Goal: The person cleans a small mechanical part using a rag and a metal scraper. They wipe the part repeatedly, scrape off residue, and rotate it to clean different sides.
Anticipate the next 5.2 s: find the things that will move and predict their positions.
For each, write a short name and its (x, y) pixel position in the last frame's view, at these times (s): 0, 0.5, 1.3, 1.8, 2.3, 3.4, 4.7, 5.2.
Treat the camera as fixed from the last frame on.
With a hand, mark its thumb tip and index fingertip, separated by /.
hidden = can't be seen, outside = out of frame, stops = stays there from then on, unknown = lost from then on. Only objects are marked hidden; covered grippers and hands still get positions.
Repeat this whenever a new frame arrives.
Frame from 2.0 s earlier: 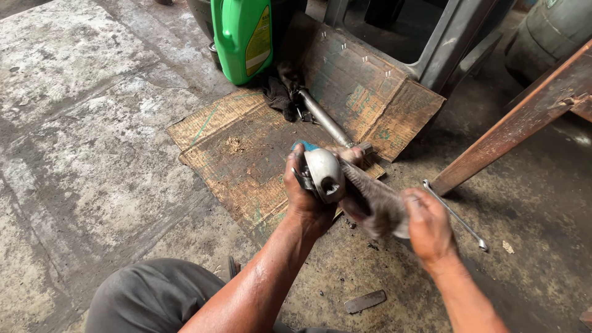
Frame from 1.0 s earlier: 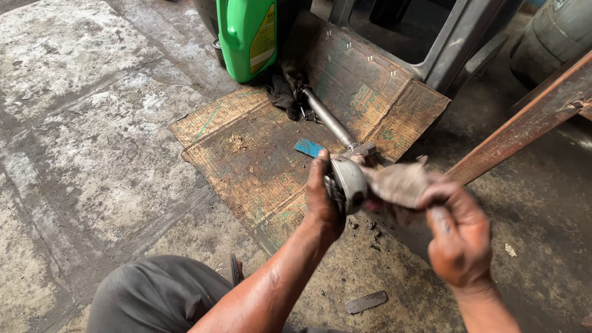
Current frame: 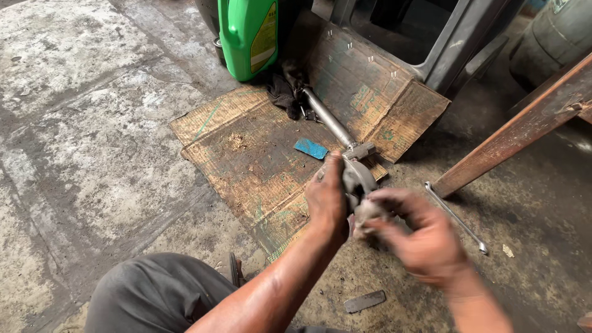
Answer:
small metal mechanism with spring and lever: (357, 185) (379, 205) (343, 184) (339, 181) (342, 181) (347, 184) (342, 183) (344, 178)
dirty grey and red rag: (372, 220) (393, 220) (355, 219) (369, 203) (380, 201) (388, 203) (370, 187) (369, 214)
left hand: (332, 154)/(343, 169) (361, 164)/(373, 172) (318, 157)/(341, 165) (309, 149)/(330, 151) (309, 154)/(328, 158) (321, 146)/(353, 151) (317, 150)/(353, 160) (309, 144)/(331, 146)
right hand: (384, 217)/(381, 202) (406, 188)/(407, 185) (363, 214)/(366, 194) (399, 200)/(407, 183) (418, 185)/(426, 187) (424, 203)/(429, 173) (351, 225)/(357, 202) (391, 205)/(390, 197)

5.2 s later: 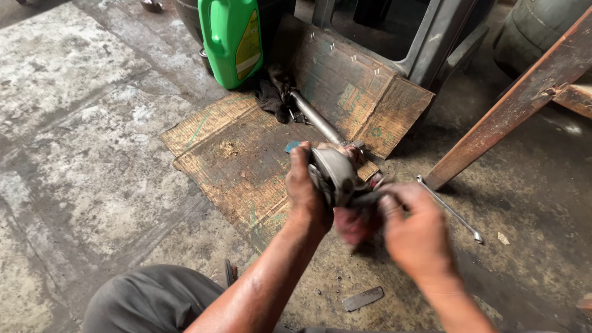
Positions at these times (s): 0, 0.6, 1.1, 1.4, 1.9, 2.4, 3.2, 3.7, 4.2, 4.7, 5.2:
small metal mechanism with spring and lever: (333, 177) (333, 176) (344, 187) (344, 186) (348, 190) (352, 204) (367, 204) (346, 201) (331, 207) (347, 212) (315, 182)
dirty grey and red rag: (360, 211) (349, 214) (356, 233) (354, 218) (362, 230) (349, 245) (379, 252) (359, 165) (366, 188) (372, 184) (344, 184)
flat metal scraper blade: (363, 298) (363, 298) (363, 298) (363, 298) (363, 298) (363, 298) (363, 298) (363, 298) (382, 238) (401, 182) (394, 212)
left hand: (296, 146)/(319, 146) (299, 144)/(318, 149) (308, 156)/(322, 157) (321, 150)/(330, 153) (354, 177)/(351, 170) (362, 176)/(360, 172) (375, 214)/(376, 183) (320, 159)/(342, 167) (317, 158)/(347, 177) (332, 166)/(359, 178) (290, 136)/(328, 147)
right hand: (380, 200)/(379, 192) (375, 205)/(376, 189) (350, 227)/(350, 208) (371, 223)/(367, 206) (368, 217)/(366, 195) (371, 223)/(375, 205) (402, 207)/(380, 199) (362, 303)/(360, 279) (377, 229)/(360, 211) (406, 185)/(408, 173) (392, 216)/(395, 209)

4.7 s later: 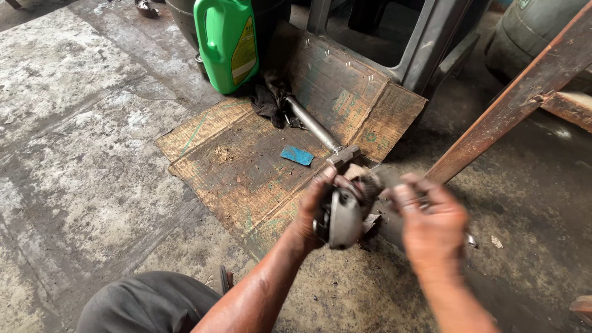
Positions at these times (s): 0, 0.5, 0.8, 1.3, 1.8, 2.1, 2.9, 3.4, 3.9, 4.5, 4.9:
small metal mechanism with spring and lever: (341, 217) (309, 188) (342, 224) (346, 237) (350, 241) (374, 248) (360, 245) (355, 245) (350, 229) (347, 233) (348, 239)
dirty grey and red rag: (365, 190) (338, 190) (364, 186) (381, 232) (381, 243) (393, 217) (389, 231) (382, 225) (382, 219) (373, 213) (374, 245)
flat metal scraper blade: (393, 188) (387, 218) (374, 204) (381, 224) (370, 231) (415, 187) (393, 222) (401, 200) (413, 214) (424, 227) (424, 227)
left hand: (326, 172)/(353, 183) (284, 142)/(322, 153) (337, 171)/(357, 192) (358, 182)/(372, 210) (359, 187)/(376, 207) (374, 193)/(384, 219) (359, 190)/(369, 208) (355, 188)/(366, 217) (344, 172)/(354, 197) (354, 180)/(351, 208) (361, 183)/(354, 205)
right hand: (399, 190)/(401, 178) (386, 221)/(389, 214) (400, 212)/(398, 200) (394, 240)/(385, 218) (389, 241)/(387, 232) (423, 195)/(419, 190) (406, 217)/(396, 214) (423, 202)/(400, 196) (397, 265)/(401, 222) (357, 269)/(386, 218) (360, 256)/(366, 224)

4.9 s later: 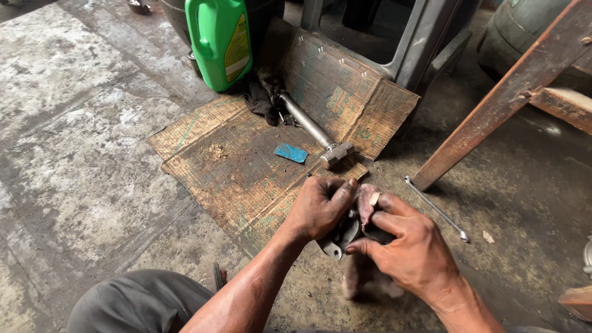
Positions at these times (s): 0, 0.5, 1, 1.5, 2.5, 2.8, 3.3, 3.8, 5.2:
small metal mechanism with spring and lever: (342, 235) (345, 226) (392, 262) (347, 201) (373, 222) (366, 213) (461, 194) (391, 198) hidden
dirty grey and red rag: (368, 240) (389, 229) (411, 211) (360, 212) (399, 227) (397, 236) (396, 222) (366, 207) (378, 236)
left hand: (355, 179)/(349, 201) (347, 170)/(347, 197) (399, 200)/(388, 228) (325, 158)/(342, 186) (370, 177)/(360, 199) (346, 167)/(348, 175) (376, 224)/(386, 201) (361, 224)/(372, 243) (389, 219)/(399, 220)
right hand: (355, 251)/(360, 220) (399, 213)/(373, 202) (429, 174)/(401, 192) (378, 219)/(367, 189) (403, 213)/(388, 187) (423, 229)/(375, 183) (515, 170)/(477, 157) (415, 194)/(406, 185) (385, 210)/(392, 207)

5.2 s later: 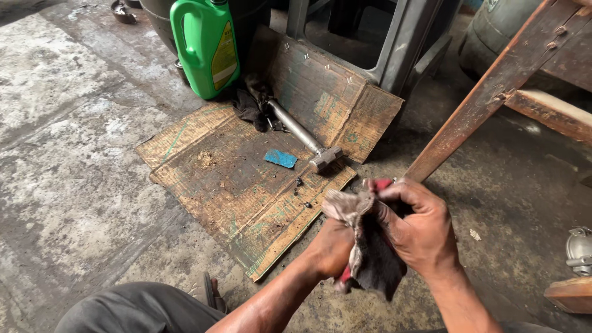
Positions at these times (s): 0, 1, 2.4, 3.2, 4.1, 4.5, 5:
small metal mechanism with spring and lever: hidden (347, 220) hidden hidden (362, 260) (365, 269) (361, 259)
dirty grey and red rag: (365, 239) (378, 246) hidden hidden (377, 304) (377, 311) (378, 305)
flat metal scraper blade: hidden (424, 202) (411, 195) (400, 205) (400, 202) (394, 220) (404, 210)
left hand: (375, 222)/(385, 222) (320, 177)/(351, 190) unknown
right hand: (370, 213)/(378, 210) (425, 193)/(440, 186) (409, 198)/(420, 178) (395, 210)/(403, 189) (405, 204)/(408, 183) (403, 220)/(404, 207) (425, 206)/(430, 194)

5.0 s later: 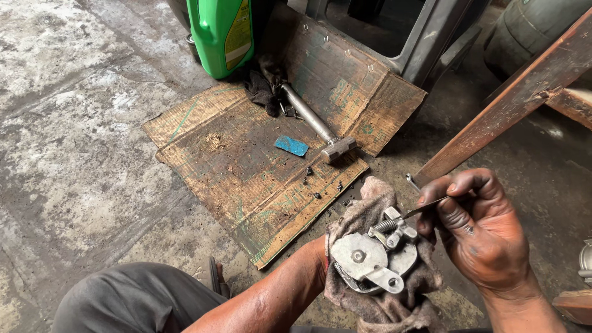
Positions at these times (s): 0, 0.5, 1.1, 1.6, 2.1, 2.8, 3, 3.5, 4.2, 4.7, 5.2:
small metal mechanism with spring and lever: (372, 254) (380, 264) (372, 261) (371, 256) (359, 221) (368, 228) (367, 227) (372, 228) (373, 231) (368, 244) (331, 215)
dirty grey and red rag: (387, 302) (385, 309) (377, 306) (382, 304) (386, 269) (390, 277) (389, 277) (393, 277) (386, 283) (376, 295) (366, 257)
flat metal scraper blade: (425, 207) (398, 221) (410, 228) (411, 233) (431, 206) (406, 205) (407, 207) (403, 204) (413, 207) (412, 230) (393, 209)
left hand: (382, 215)/(394, 217) (382, 215)/(396, 218) (380, 213)/(394, 216) (383, 211)/(397, 214) (377, 210)/(391, 212) (375, 209)/(389, 212) (374, 209)/(388, 210) (373, 209)/(387, 210) (376, 210)/(390, 211) (380, 210)/(394, 211) (373, 202)/(388, 203)
right hand: (451, 206)/(459, 193) (428, 218)/(429, 213) (450, 222)/(451, 210) (441, 227)/(441, 211) (439, 213)/(448, 200) (412, 219)/(427, 214) (413, 220)/(429, 212) (411, 221)/(427, 216) (424, 215)/(433, 213) (429, 230)/(427, 222) (405, 241)/(407, 234)

